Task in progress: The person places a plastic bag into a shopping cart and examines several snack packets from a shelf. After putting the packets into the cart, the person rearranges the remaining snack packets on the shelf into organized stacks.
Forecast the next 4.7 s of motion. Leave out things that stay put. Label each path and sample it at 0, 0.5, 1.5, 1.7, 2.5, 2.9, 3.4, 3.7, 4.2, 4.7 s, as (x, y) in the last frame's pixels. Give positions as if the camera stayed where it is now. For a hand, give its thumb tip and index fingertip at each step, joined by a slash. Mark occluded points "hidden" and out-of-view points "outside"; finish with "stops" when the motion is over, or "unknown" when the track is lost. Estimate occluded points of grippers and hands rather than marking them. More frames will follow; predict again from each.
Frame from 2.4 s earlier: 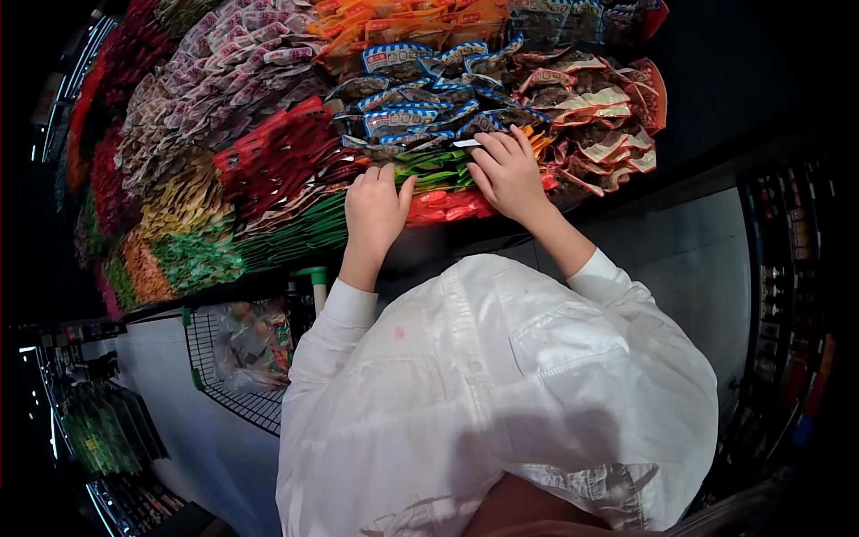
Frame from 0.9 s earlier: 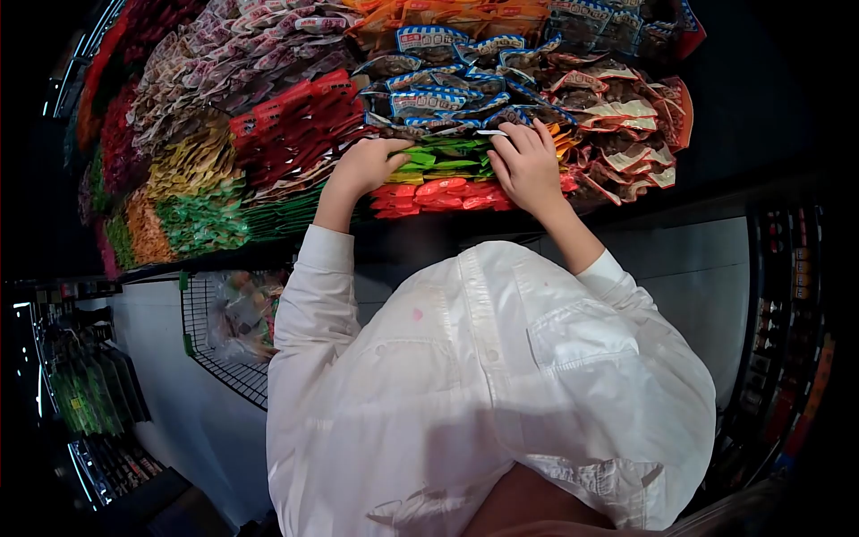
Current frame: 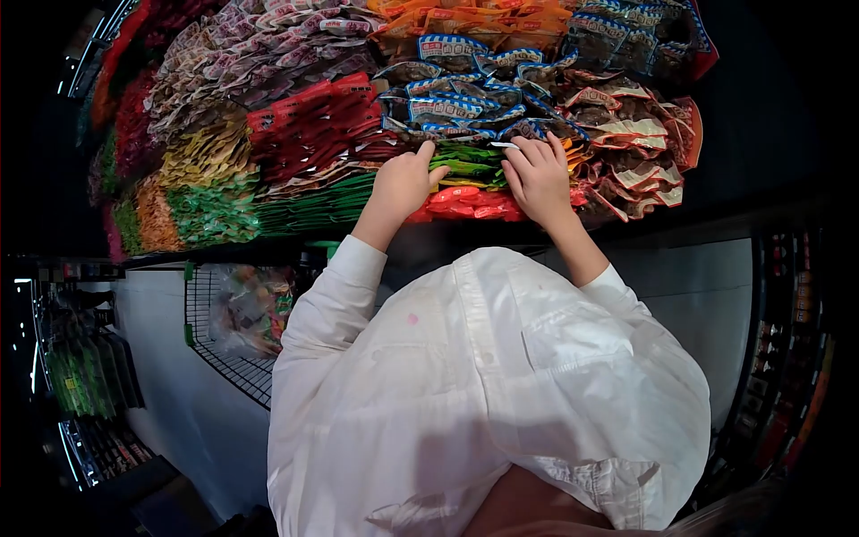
left hand: (447, 171)/(427, 159) (446, 169)/(424, 160) (320, 205)/(299, 178) (331, 206)/(310, 175) (285, 206)/(262, 184) (288, 206)/(270, 182) (278, 252)/(273, 240) (272, 243)/(267, 230) (271, 240)/(268, 227) (297, 222)/(281, 190)
right hand: (504, 162)/(510, 151) (499, 172)/(504, 143) (342, 195)/(336, 164) (324, 206)/(320, 172) (311, 204)/(297, 169) (312, 194)/(302, 164) (294, 231)/(281, 201) (303, 234)/(288, 198) (310, 231)/(288, 205) (324, 233)/(303, 201)

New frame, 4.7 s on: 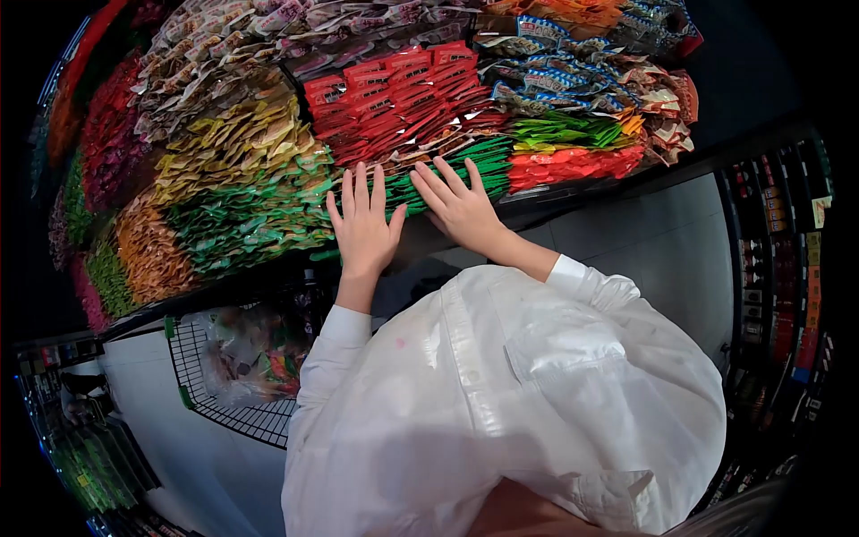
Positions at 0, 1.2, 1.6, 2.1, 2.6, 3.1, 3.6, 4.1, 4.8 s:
left hand: (400, 205)/(377, 167) (441, 207)/(426, 156) unknown
right hand: (432, 214)/(415, 176) (454, 192)/(462, 146) (457, 188)/(462, 155) (432, 161)/(430, 125) (433, 158)/(432, 128) (435, 157)/(436, 130) (434, 157)/(435, 130) (422, 145)/(426, 111) (418, 136)/(418, 96)

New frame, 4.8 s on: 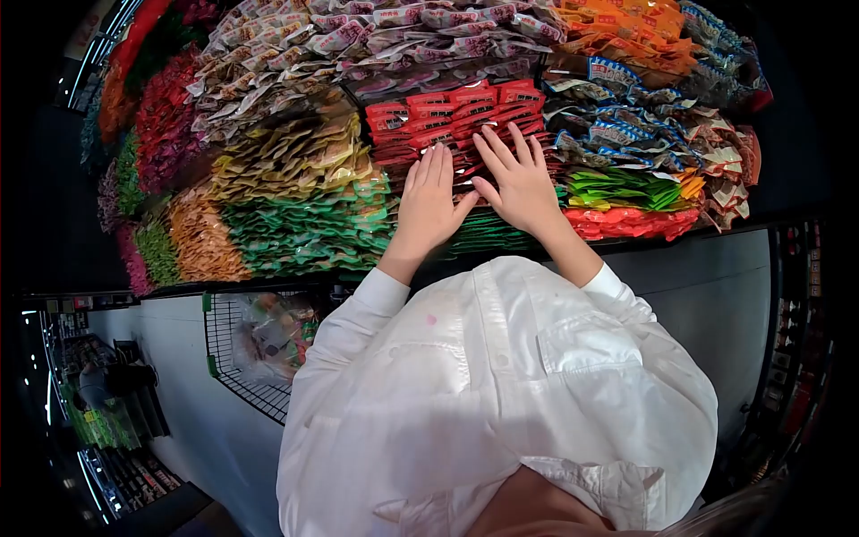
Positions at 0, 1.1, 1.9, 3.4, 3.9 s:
left hand: (474, 193)/(444, 148) (415, 145)/(395, 126) (437, 124)/(425, 113) (360, 228)/(360, 202) (341, 237)/(326, 208)
right hand: (475, 180)/(479, 138) (480, 175)/(482, 139) (463, 114)/(472, 108) (476, 129)/(477, 101) unknown

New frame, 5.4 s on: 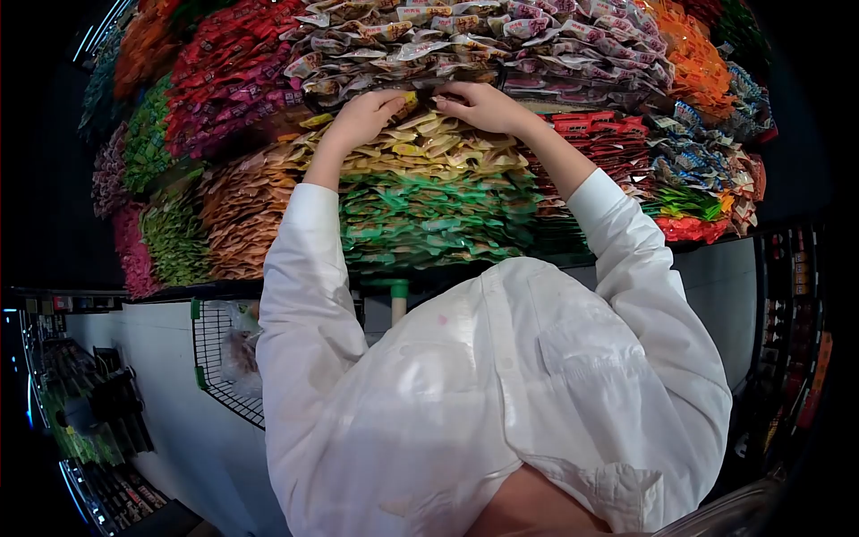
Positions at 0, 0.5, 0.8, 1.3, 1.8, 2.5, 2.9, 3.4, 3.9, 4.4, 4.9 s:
yellow snack packet: (413, 101) (442, 87) (452, 97) (467, 86) (471, 103) (421, 100) stops
left hand: (403, 100)/(404, 94) (413, 122)/(417, 106) (416, 124)/(427, 106) (457, 105)/(442, 97) (460, 117)/(450, 101) (399, 124)/(393, 114) (346, 126)/(346, 111) (346, 183)/(337, 151) (359, 160)/(348, 142) (368, 152)/(357, 144) (369, 155)/(368, 156)
right hand: (436, 105)/(435, 91) (455, 82)/(453, 75) (461, 93)/(456, 82) (483, 86)/(478, 74) (478, 110)/(470, 95) (471, 102)/(469, 86) (433, 111)/(428, 96) (432, 164)/(427, 151) (477, 185)/(471, 169) (509, 190)/(500, 177) (461, 176)/(452, 162)

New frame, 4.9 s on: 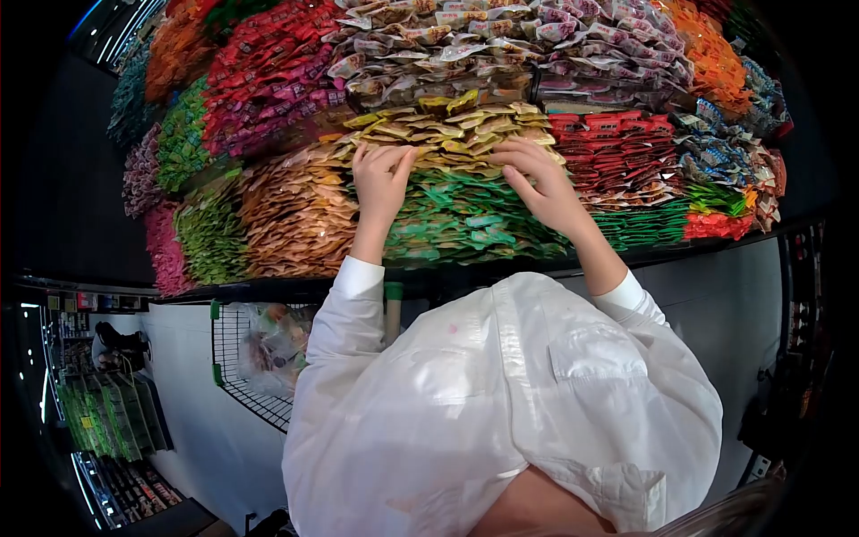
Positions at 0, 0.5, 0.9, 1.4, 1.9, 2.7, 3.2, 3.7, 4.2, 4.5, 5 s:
left hand: (415, 152)/(413, 154) (426, 150)/(421, 150) (399, 160)/(396, 145) (382, 146)/(376, 125) (378, 150)/(377, 141) (403, 141)/(394, 135) (395, 144)/(396, 137) (397, 150)/(398, 146) (413, 150)/(406, 141) (393, 137)/(391, 114) (405, 144)/(401, 120)
right hand: (506, 171)/(497, 158) (472, 166)/(465, 153) (456, 161)/(454, 143) (439, 144)/(435, 120) (422, 157)/(423, 137) (442, 154)/(440, 134) (432, 140)/(430, 130) (447, 117)/(452, 116) (439, 136)/(442, 131) (427, 138)/(432, 121) (458, 109)/(465, 96)

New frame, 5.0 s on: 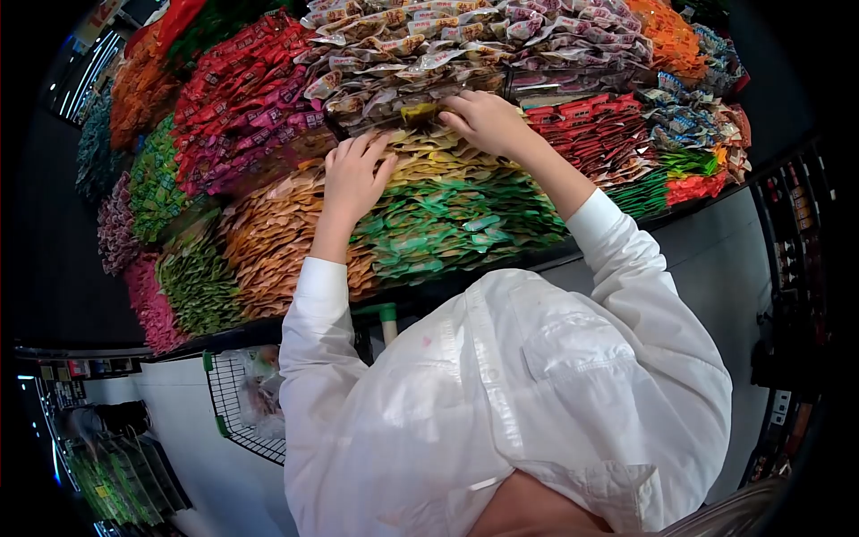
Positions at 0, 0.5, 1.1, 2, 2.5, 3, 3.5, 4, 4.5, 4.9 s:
yellow snack packet: hidden hidden (464, 112) (463, 90) (456, 112) hidden hidden hidden hidden hidden
left hand: (393, 158)/(383, 135) (396, 157)/(386, 125) (409, 153)/(403, 123) (410, 152)/(401, 115) (385, 139)/(375, 120) (377, 145)/(367, 142) (380, 149)/(368, 129) (377, 142)/(366, 138) (382, 129)/(376, 130) (370, 126)/(365, 130)
right hand: (442, 116)/(444, 103) (413, 130)/(421, 129) (469, 114)/(455, 108) (485, 80)/(477, 69) (459, 113)/(458, 106) (437, 117)/(449, 113) (426, 124)/(427, 114) (426, 123)/(428, 122) (432, 123)/(438, 121) (427, 116)/(441, 117)

